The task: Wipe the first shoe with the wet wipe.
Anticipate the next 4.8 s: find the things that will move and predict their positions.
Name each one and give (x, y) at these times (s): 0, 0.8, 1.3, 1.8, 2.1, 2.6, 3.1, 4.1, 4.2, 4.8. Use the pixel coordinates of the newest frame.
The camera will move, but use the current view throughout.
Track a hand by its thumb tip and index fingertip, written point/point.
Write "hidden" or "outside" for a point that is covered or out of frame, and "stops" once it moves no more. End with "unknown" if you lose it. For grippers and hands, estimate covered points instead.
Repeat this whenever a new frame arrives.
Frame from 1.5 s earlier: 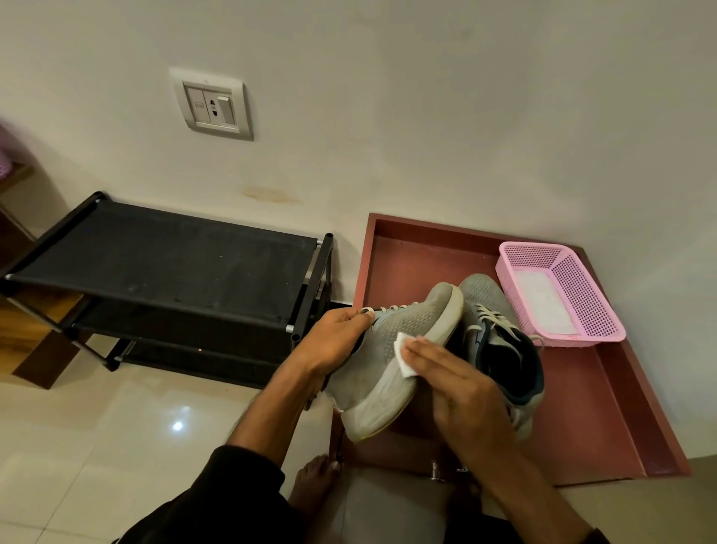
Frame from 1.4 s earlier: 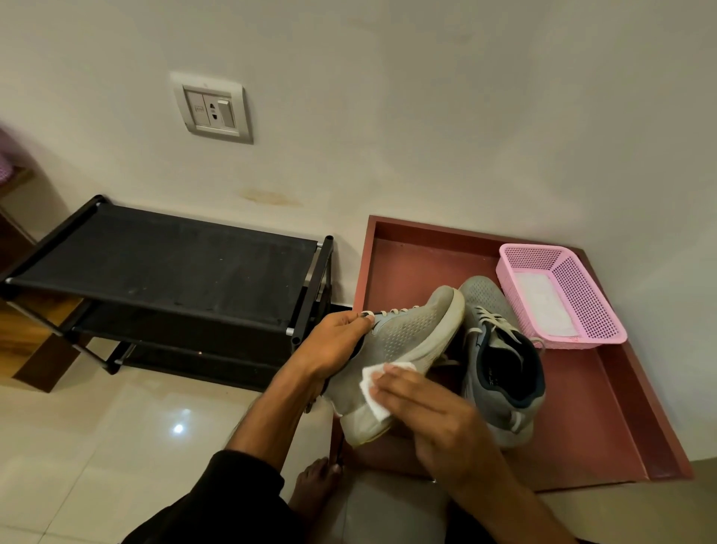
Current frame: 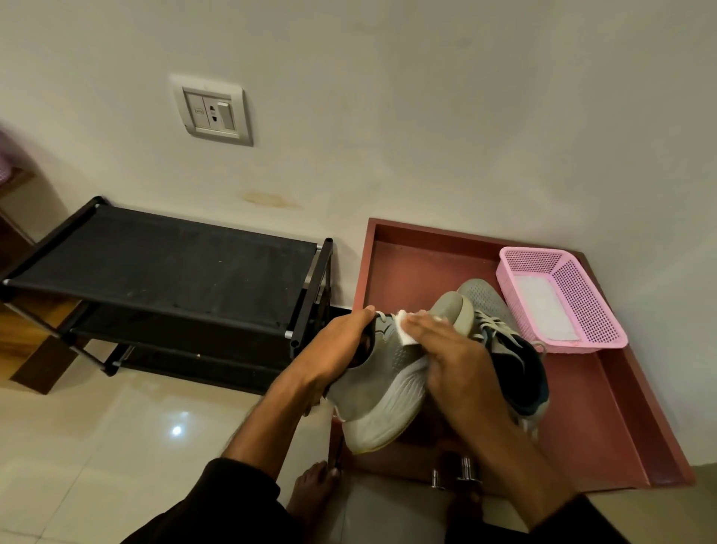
gray sneaker: (389, 370) (398, 373) (406, 375) (404, 372) (406, 377) (404, 378) (401, 375) (390, 372) (391, 362) (384, 336)
folded white wet wipe: (406, 329) (379, 354) (427, 318) (433, 319) (429, 322) (425, 323) (381, 341) (382, 343) (393, 334) (377, 367)
left hand: (372, 306)/(387, 338) (390, 315)/(400, 339) (404, 371)/(413, 334) (394, 375)/(407, 341) (420, 366)/(404, 363) (405, 371)/(416, 359) (398, 368)/(413, 358) (388, 354)/(388, 344) (381, 352)/(376, 342) (368, 340)/(358, 323)
right hand: (436, 350)/(412, 316) (412, 365)/(382, 332) (456, 341)/(429, 304) (456, 342)/(435, 311) (448, 342)/(432, 316) (446, 338)/(431, 307) (417, 363)/(389, 330) (415, 373)/(387, 331) (429, 360)/(400, 319) (422, 376)/(384, 344)

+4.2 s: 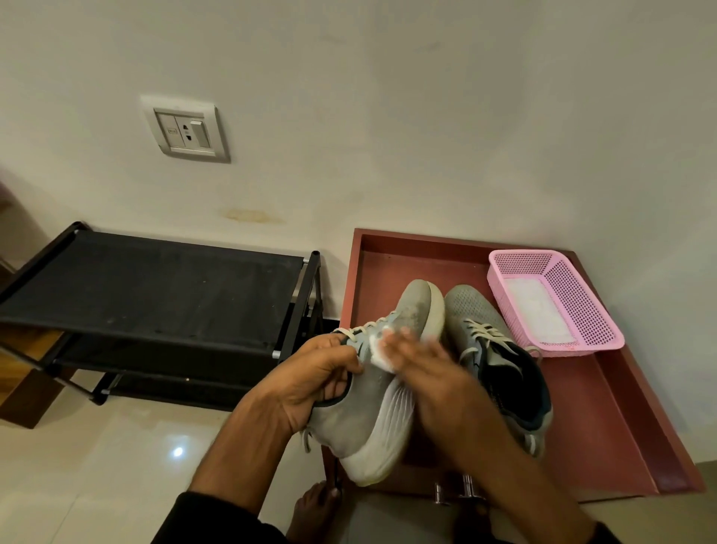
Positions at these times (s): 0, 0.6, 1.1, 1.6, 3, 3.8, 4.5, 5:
gray sneaker: (379, 381) (370, 355) (367, 360) (370, 345) (388, 369) (385, 340) (375, 350) (369, 354)
folded white wet wipe: (380, 351) (364, 389) (381, 357) (380, 369) (408, 358) (363, 389) (367, 415) (393, 382)
left hand: (368, 372)/(362, 361) (352, 360)/(342, 342) (355, 348)/(352, 336) (367, 345)/(367, 336) (379, 361)/(404, 321) (370, 335)/(396, 321) (360, 335)/(387, 323) (360, 333)/(388, 324)
right hand: (419, 376)/(386, 335) (412, 394)/(370, 364) (413, 375)/(381, 340) (410, 391)/(387, 351) (414, 376)/(406, 335) (386, 410)/(363, 367) (362, 436)/(361, 390) (385, 398)/(384, 360)

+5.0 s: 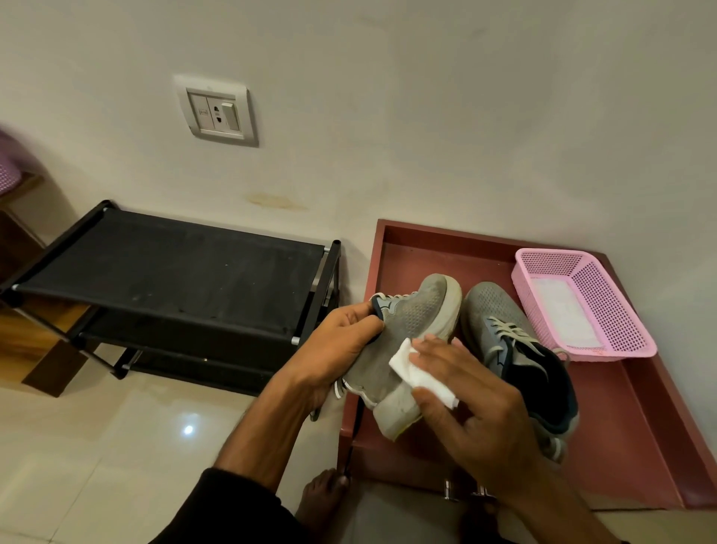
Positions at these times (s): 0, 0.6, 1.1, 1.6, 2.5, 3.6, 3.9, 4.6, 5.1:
gray sneaker: (394, 345) (398, 357) (397, 355) (399, 356) (401, 357) (394, 350) (386, 358) (383, 361) (383, 367)
folded white wet wipe: (419, 376) (417, 356) (429, 364) (424, 363) (459, 343) (411, 373) (415, 359) (434, 346) (417, 354)
left hand: (386, 324)/(416, 316) (386, 325)/(412, 316) (383, 324)/(407, 312) (387, 325)/(413, 311) (388, 325)/(414, 312) (380, 324)/(398, 310) (372, 327)/(390, 327) (370, 331)/(372, 341) (370, 335)/(389, 335)
right hand: (410, 390)/(410, 353) (429, 375)/(417, 346) (425, 388)/(421, 340) (415, 373)/(414, 351) (462, 332)/(461, 308) (434, 375)/(405, 372) (443, 368)/(413, 356) (455, 363)/(429, 347) (443, 360)/(420, 351)

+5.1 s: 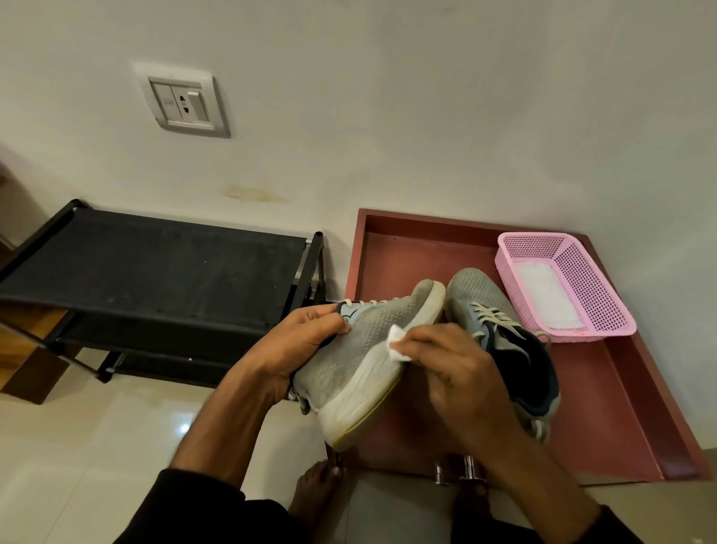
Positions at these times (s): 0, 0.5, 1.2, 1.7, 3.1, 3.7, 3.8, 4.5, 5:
gray sneaker: (363, 359) (368, 363) (382, 336) (384, 375) (387, 367) (390, 363) (388, 367) (380, 367) (380, 362)
folded white wet wipe: (398, 344) (396, 356) (387, 353) (442, 325) (433, 323) (419, 334) (446, 320) (459, 320) (412, 364)
left hand: (349, 328)/(368, 326) (361, 333)/(368, 324) (370, 330)/(385, 319) (373, 356)/(388, 354) (373, 315)/(394, 338) (372, 313)/(396, 330) (372, 318)/(393, 336) (362, 318)/(385, 330) (356, 314)/(382, 329)
right hand: (423, 349)/(401, 341) (409, 363)/(389, 345) (409, 355)/(393, 338) (460, 335)/(441, 314) (449, 333)/(432, 312) (432, 348)/(416, 329) (465, 329)/(447, 311) (478, 330)/(457, 314) (437, 360)/(420, 356)

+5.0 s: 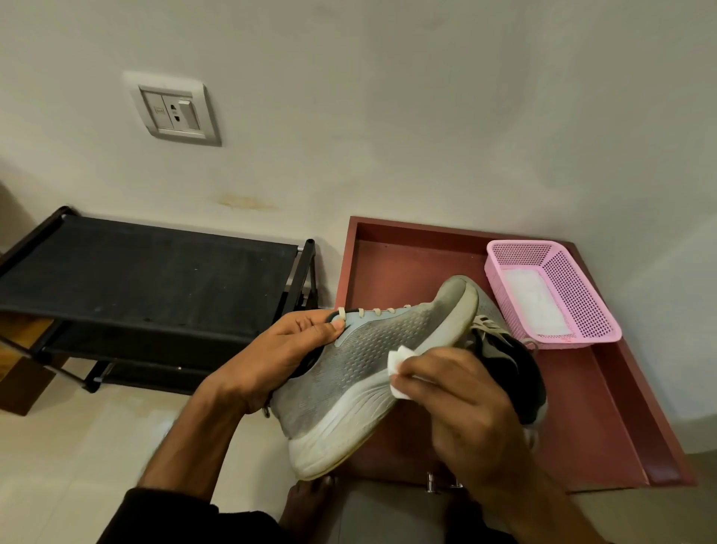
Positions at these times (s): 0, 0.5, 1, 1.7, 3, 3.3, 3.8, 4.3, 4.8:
gray sneaker: (367, 370) (368, 372) (373, 379) (376, 378) (376, 394) (375, 389) (377, 381) (376, 381) (375, 356)
folded white wet wipe: (400, 371) (442, 335) (401, 344) (396, 340) (415, 343) (427, 333) (417, 330) (404, 333) (342, 382)
left hand: (344, 322)/(370, 337) (343, 325)/(367, 341) (356, 332)/(375, 349) (362, 332)/(379, 346) (367, 339)/(375, 366) (365, 336)/(373, 356) (363, 334)/(381, 352) (367, 323)/(369, 351) (364, 323)/(377, 355)
right hand: (425, 368)/(408, 363) (467, 337)/(444, 332) (423, 354)/(405, 336) (424, 347)/(409, 325) (441, 349)/(419, 330) (446, 340)/(429, 323) (440, 345)/(423, 323) (426, 344)/(408, 322) (374, 378)/(352, 366)

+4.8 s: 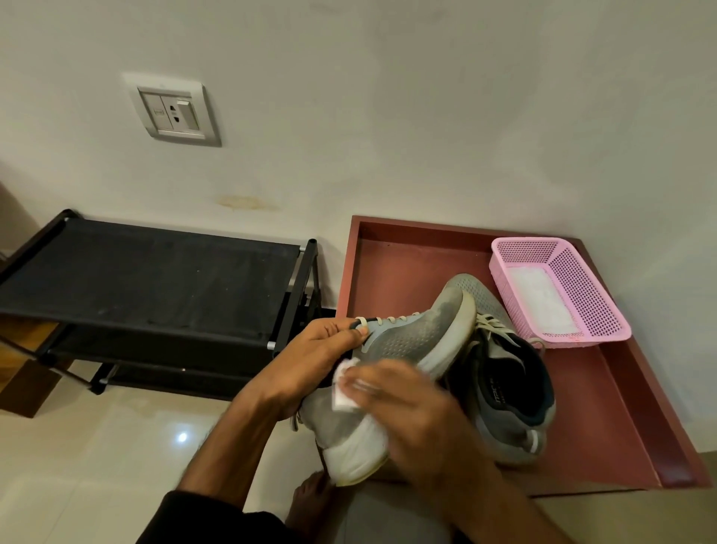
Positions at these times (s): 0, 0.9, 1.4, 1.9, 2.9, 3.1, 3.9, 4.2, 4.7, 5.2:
gray sneaker: (379, 359) (391, 388) (396, 374) (397, 381) (420, 396) (422, 383) (390, 372) (397, 372) (388, 370) (392, 383)
folded white wet wipe: (345, 386) (408, 329) (434, 317) (465, 311) (471, 318) (474, 313) (437, 343) (463, 339) (432, 324) (419, 335)
left hand: (367, 325)/(380, 357) (380, 356)/(390, 372) (379, 363)/(401, 361) (384, 368)/(379, 365) (426, 348)/(452, 354) (441, 367)/(438, 345) (440, 362)/(458, 359) (440, 366)/(440, 373) (421, 378)/(427, 366) (410, 374)/(415, 374)
right hand: (378, 382)/(355, 369) (429, 337)/(413, 312) (457, 329)/(439, 303) (470, 321)/(463, 294) (477, 330)/(470, 302) (481, 327)/(471, 297) (445, 345)/(436, 320) (467, 342)/(462, 315) (451, 337)/(433, 309) (439, 349)/(420, 321)

